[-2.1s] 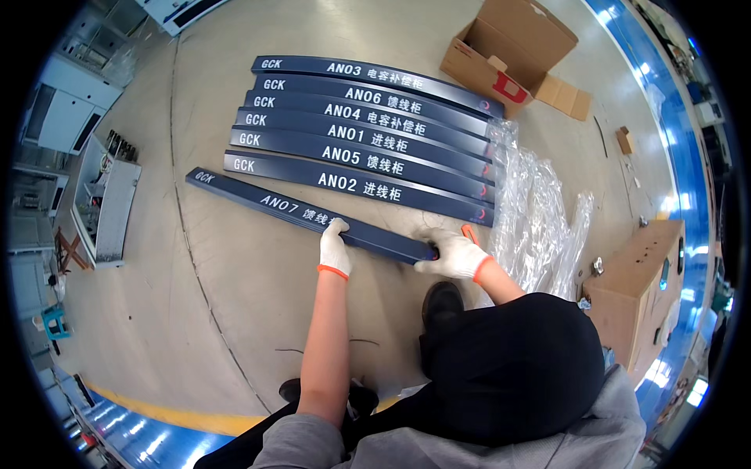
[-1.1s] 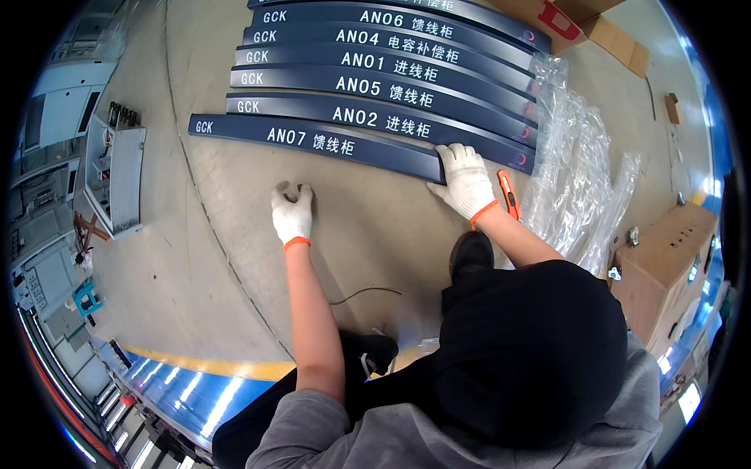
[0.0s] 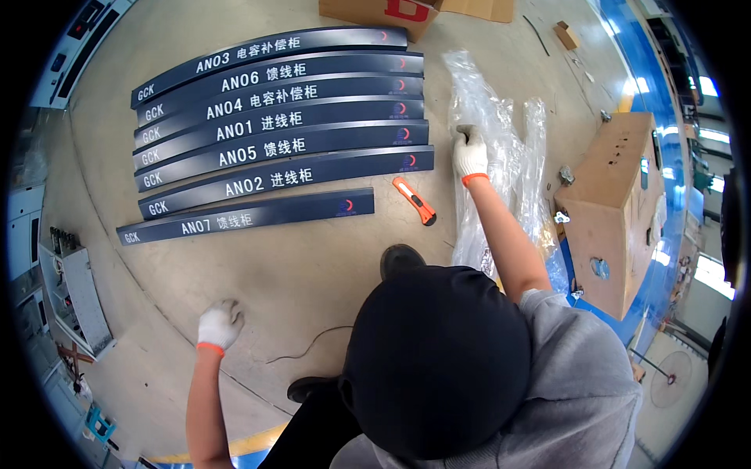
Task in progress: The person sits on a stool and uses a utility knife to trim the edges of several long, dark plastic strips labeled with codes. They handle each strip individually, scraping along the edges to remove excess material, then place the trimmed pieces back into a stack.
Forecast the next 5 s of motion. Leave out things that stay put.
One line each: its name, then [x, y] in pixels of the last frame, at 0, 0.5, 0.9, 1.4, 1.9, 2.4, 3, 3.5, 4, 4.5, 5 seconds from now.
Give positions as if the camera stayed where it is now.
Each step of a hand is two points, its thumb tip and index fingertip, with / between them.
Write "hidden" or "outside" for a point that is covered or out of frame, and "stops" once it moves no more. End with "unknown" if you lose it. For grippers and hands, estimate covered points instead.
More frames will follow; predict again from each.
bunch of clear plastic sleeves: [499, 182] [540, 213] [534, 222] [542, 223] [461, 414] stops
left hand: [241, 313]/[235, 303] [218, 353]/[213, 350] [235, 317]/[234, 318] [232, 314]/[229, 315] [207, 361]/[203, 356] [240, 399]/[232, 408] [246, 394]/[237, 401] [256, 385]/[244, 399] [257, 416]/[256, 425] [234, 416]/[239, 426] [220, 409]/[225, 420]
right hand: [462, 133]/[462, 127] [540, 183]/[547, 169] [472, 298]/[477, 269] [517, 303]/[525, 292] [388, 278]/[392, 272] [291, 321]/[295, 312] [258, 340]/[270, 329] [188, 335]/[180, 315] [150, 336]/[138, 329] [152, 345]/[145, 338] [147, 387]/[155, 379]

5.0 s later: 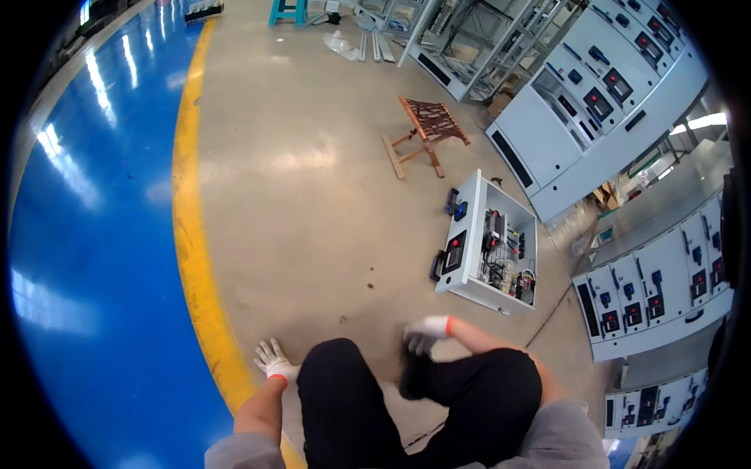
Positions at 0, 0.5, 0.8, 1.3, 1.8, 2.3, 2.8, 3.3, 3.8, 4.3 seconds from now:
wooden folding stool with woven seat: [426, 134] [415, 130] [476, 140] [438, 157] [375, 172] [384, 228] [453, 365] [464, 461] outside outside
left hand: [303, 362]/[271, 339] [270, 374]/[252, 364] [304, 361]/[277, 365] outside outside [222, 407]/[208, 407] [221, 418]/[207, 422] [227, 398]/[210, 393] [466, 466]/[453, 459] outside
right hand: [407, 330]/[405, 341] [425, 138]/[416, 142] [460, 131]/[460, 133] [457, 167]/[459, 176] [394, 184]/[390, 188] [421, 254]/[424, 274] [502, 397]/[503, 400] outside outside outside

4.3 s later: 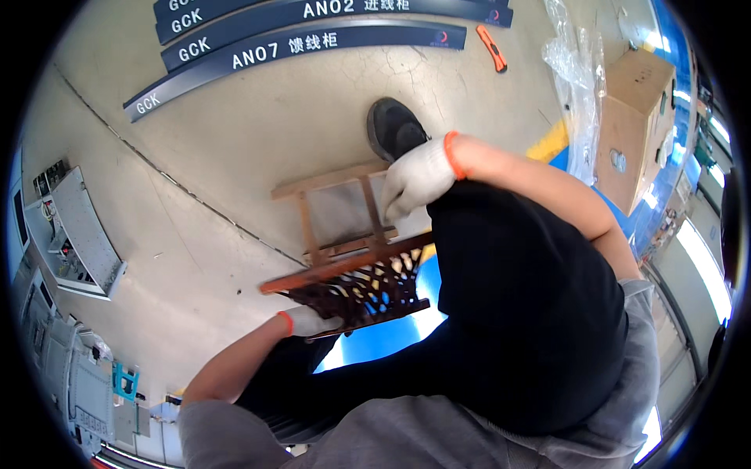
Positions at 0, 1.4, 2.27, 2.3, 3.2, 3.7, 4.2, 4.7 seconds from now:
dark plastic strip labeled AN07: [293, 47] [293, 47] [293, 47] [293, 47] [293, 47] [293, 47] [302, 64] [299, 73]
wooden folding stool with woven seat: [350, 267] hidden hidden hidden [363, 241] stops
left hand: [344, 325]/[338, 326] [368, 270]/[359, 265] [343, 195]/[327, 184] [346, 177]/[327, 163] [201, 460]/outside [115, 183]/[128, 170] [157, 86]/[161, 90] [143, 113]/[151, 108]
right hand: [392, 211]/[386, 210] [452, 143]/[461, 147] [443, 137]/[450, 134] [443, 138]/[450, 133] [467, 214]/[478, 198] [509, 103]/[533, 90] [501, 66]/[517, 55] [486, 65]/[494, 67]

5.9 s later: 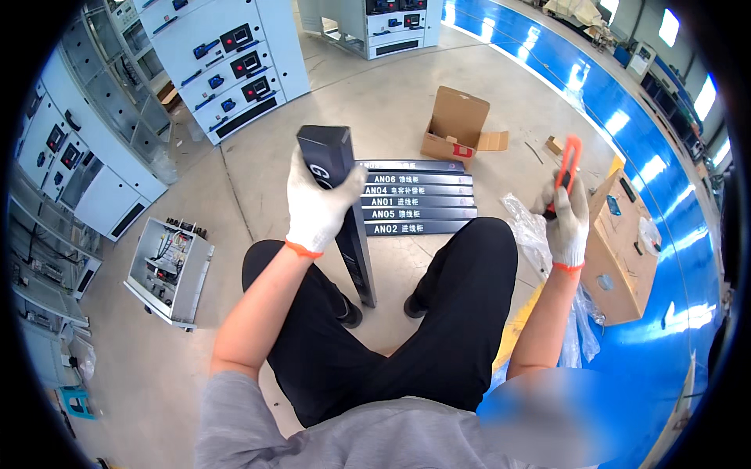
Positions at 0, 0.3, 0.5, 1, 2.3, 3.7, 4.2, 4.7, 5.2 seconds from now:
dark plastic strip labeled AN07: [349, 229] [363, 227] [364, 210] [372, 208] [392, 208] [363, 249] [354, 248] [356, 235] [362, 228]
orange utility knife: [564, 176] [465, 104] [444, 119] [418, 140] [442, 152] [406, 137] [414, 141] [414, 145] [445, 123]
left hand: [362, 169]/[330, 147] [372, 191]/[351, 143] [371, 185]/[354, 137] [409, 156]/[370, 136] [434, 170]/[397, 145] [389, 231]/[369, 169] [389, 235]/[382, 183] [388, 222]/[390, 183] [394, 199]/[392, 169]
right hand: [562, 185]/[554, 169] [475, 119]/[457, 131] [463, 132]/[439, 139] [440, 141]/[413, 169] [448, 144]/[438, 179] [408, 184]/[384, 142] [407, 172]/[388, 149] [404, 173]/[394, 147] [442, 132]/[421, 130]

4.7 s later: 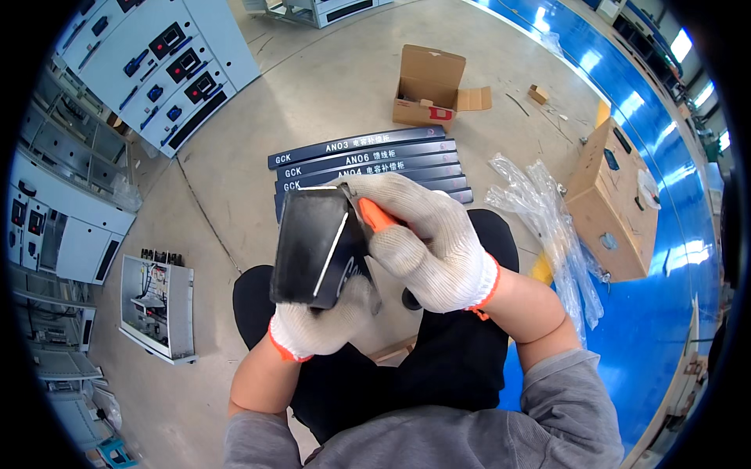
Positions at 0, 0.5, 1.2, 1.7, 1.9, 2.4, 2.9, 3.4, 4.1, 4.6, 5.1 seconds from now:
dark plastic strip labeled AN07: [329, 256] [335, 260] [344, 267] [351, 259] [348, 258] [344, 256] [342, 261] [343, 269] [342, 251] [341, 251] [362, 248]
orange utility knife: [375, 216] [430, 141] [411, 228] [420, 217] [416, 212] [411, 212] [410, 216] [440, 219] [403, 230] [401, 234] [432, 209]
left hand: [359, 286]/[351, 234] [360, 269]/[350, 213] [369, 299]/[354, 222] [382, 293]/[365, 212] [376, 285]/[363, 221] [369, 274]/[364, 216] [361, 283]/[358, 217] [361, 299]/[356, 220] [374, 257]/[347, 208] [381, 257]/[353, 209] [403, 245]/[377, 203]
right hand: [367, 243]/[344, 186] [425, 150]/[387, 136] [395, 250]/[366, 185] [413, 241]/[376, 178] [413, 237]/[377, 177] [407, 239]/[370, 176] [437, 233]/[358, 175] [478, 210]/[396, 223] [408, 207]/[392, 245] [402, 241]/[390, 229] [384, 238]/[410, 212]

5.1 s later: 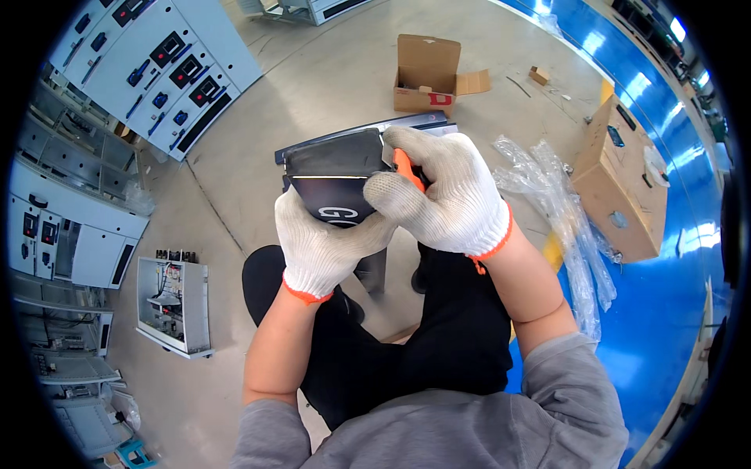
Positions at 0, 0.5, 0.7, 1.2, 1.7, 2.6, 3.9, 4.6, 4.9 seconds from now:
dark plastic strip labeled AN07: [346, 211] [358, 216] [350, 219] [336, 239] [328, 243] [342, 213] [351, 202] [335, 207] [330, 213]
orange utility knife: [406, 169] [441, 146] [438, 138] [411, 149] [405, 168] [373, 156] [368, 171] [396, 160] [382, 152]
left hand: [388, 209]/[361, 172] [400, 208]/[372, 177] [389, 221]/[363, 187] [355, 251]/[321, 194] [332, 256]/[315, 201] [360, 224]/[303, 142] [378, 215]/[313, 159] [349, 208]/[295, 166] [349, 214]/[331, 184]
right hand: [360, 195]/[388, 175] [438, 91]/[446, 148] [467, 60]/[445, 137] [366, 149]/[375, 168] [364, 182]/[361, 195] [364, 166]/[365, 159] [334, 202]/[347, 187] [337, 188]/[372, 155] [366, 172]/[363, 158]

